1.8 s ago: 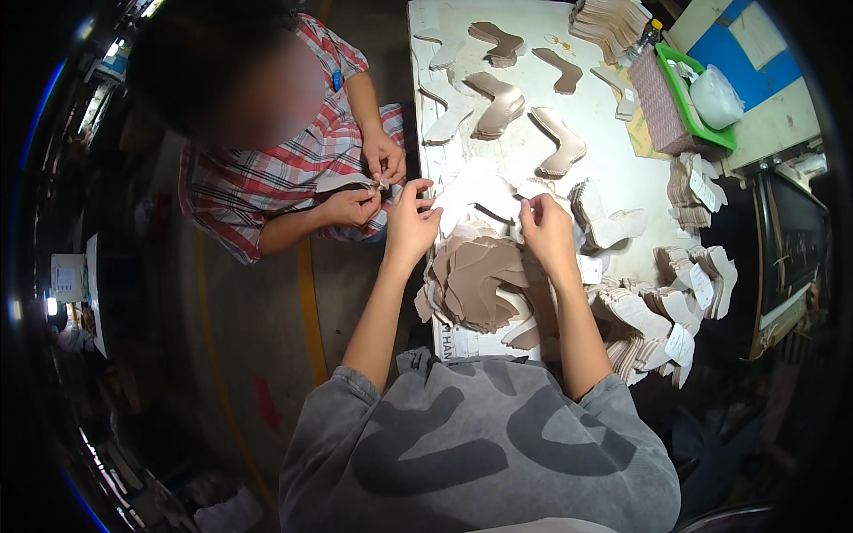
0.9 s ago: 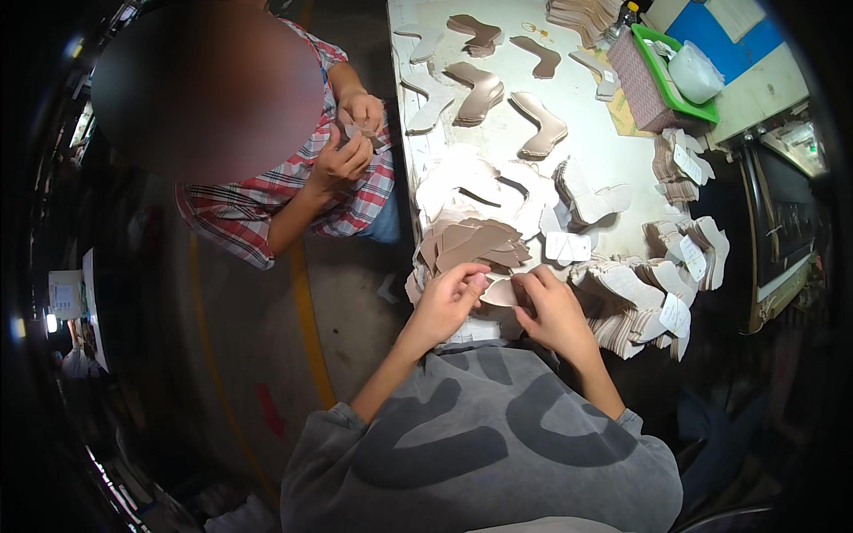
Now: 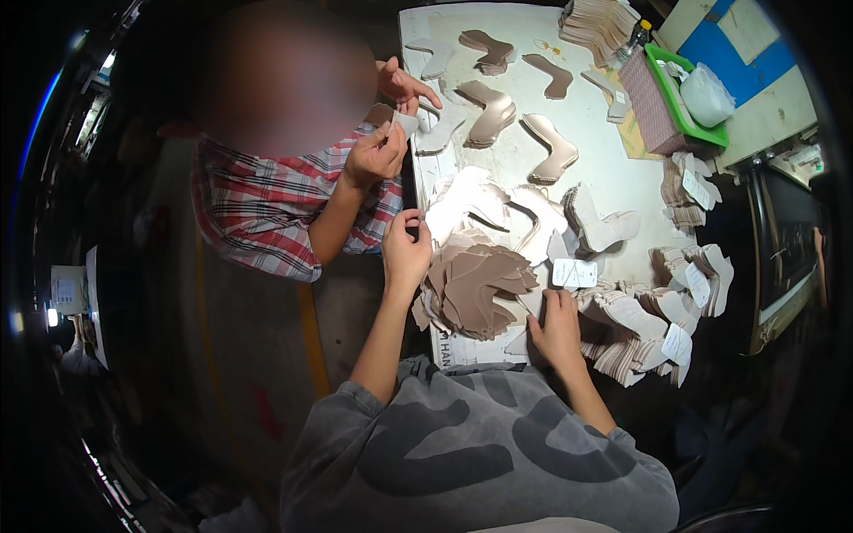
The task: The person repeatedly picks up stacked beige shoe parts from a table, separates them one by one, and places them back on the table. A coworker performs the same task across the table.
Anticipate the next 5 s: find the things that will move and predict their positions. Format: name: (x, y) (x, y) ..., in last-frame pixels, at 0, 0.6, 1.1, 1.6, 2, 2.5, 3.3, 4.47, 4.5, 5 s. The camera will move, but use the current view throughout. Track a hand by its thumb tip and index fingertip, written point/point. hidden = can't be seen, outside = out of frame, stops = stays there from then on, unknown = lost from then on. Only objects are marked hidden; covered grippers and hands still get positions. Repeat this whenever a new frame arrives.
beige shoe part with grey backing: hidden hidden hidden hidden (527, 328) (534, 310) (477, 294) (426, 279) (428, 279) (441, 303)
glossy beige V-shaped shoe part: (521, 320) (537, 327) (512, 280) (514, 284) (490, 228) (475, 194) (467, 191) stops
left hand: (423, 226)/(416, 215) (431, 264)/(436, 253) (474, 288)/(493, 286) (495, 266)/(494, 255) (483, 228)/(483, 222) (458, 204)/(451, 179) (470, 282)/(471, 271) (399, 281)/(409, 256) (400, 280)/(410, 257) (428, 312)/(398, 300)
right hand: (532, 319)/(547, 292) (550, 324)/(555, 317) (527, 274)/(528, 260) (534, 286)/(530, 279) (533, 315)/(545, 298) (532, 325)/(549, 298) (541, 287)/(553, 282) (439, 343)/(450, 323) (443, 335)/(454, 319) (482, 318)/(488, 312)

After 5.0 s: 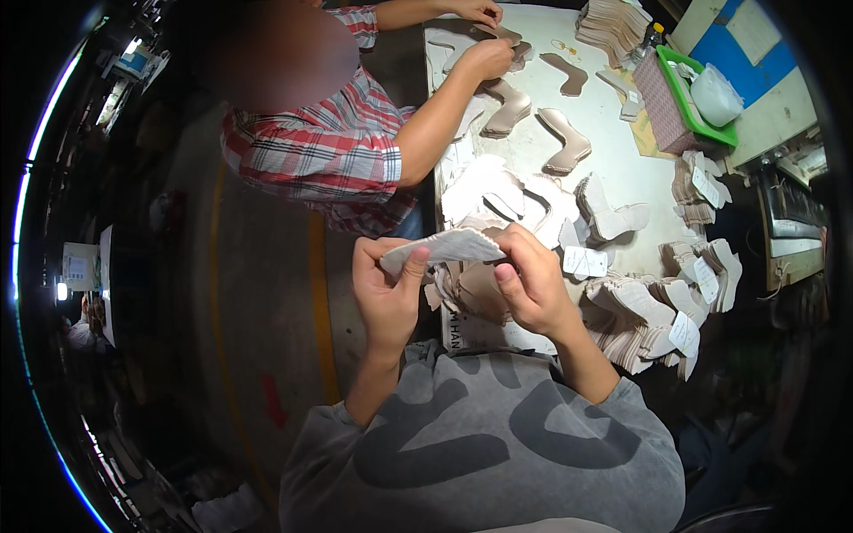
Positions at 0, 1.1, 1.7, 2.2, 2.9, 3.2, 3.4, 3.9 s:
beige shoe part with grey backing: (446, 247) (483, 321) (480, 323) (472, 311) (475, 268) (476, 281) (475, 284) (470, 285)
left hand: (432, 256)/(403, 241) (480, 275)/(471, 286) (482, 263)/(474, 277) (481, 261)/(474, 272) (472, 253)/(464, 259) (484, 254)/(473, 254) (479, 254)/(473, 252) (476, 253)/(474, 247)
right hand: (487, 264)/(494, 261) (483, 270)/(495, 289) (482, 266)/(488, 282) (485, 255)/(487, 275) (483, 255)/(491, 277) (484, 262)/(481, 291) stops

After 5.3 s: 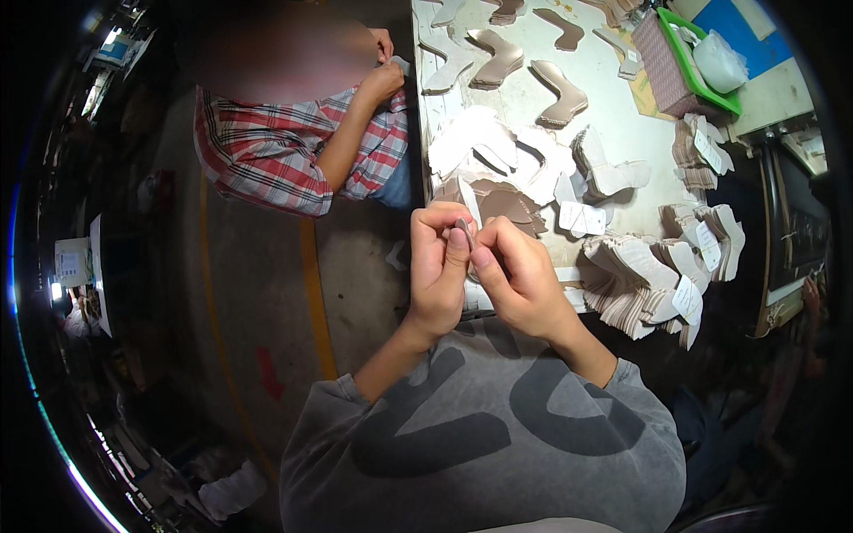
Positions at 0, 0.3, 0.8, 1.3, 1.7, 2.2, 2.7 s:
beige shoe part with grey backing: (468, 227) (471, 266) (474, 276) (463, 270) (457, 270) (470, 274) (464, 268)
left hand: (457, 232)/(461, 222) (456, 248)/(454, 242) (475, 249)/(469, 259) (461, 236)/(455, 251) (464, 258)/(444, 270) (471, 251)/(453, 268) (441, 240)/(465, 252)
right hand: (473, 250)/(479, 256) (469, 256)/(483, 257) (469, 268)/(487, 277) (462, 259)/(480, 271) (460, 269)/(480, 278) (472, 261)/(489, 275) (469, 261)/(476, 271)

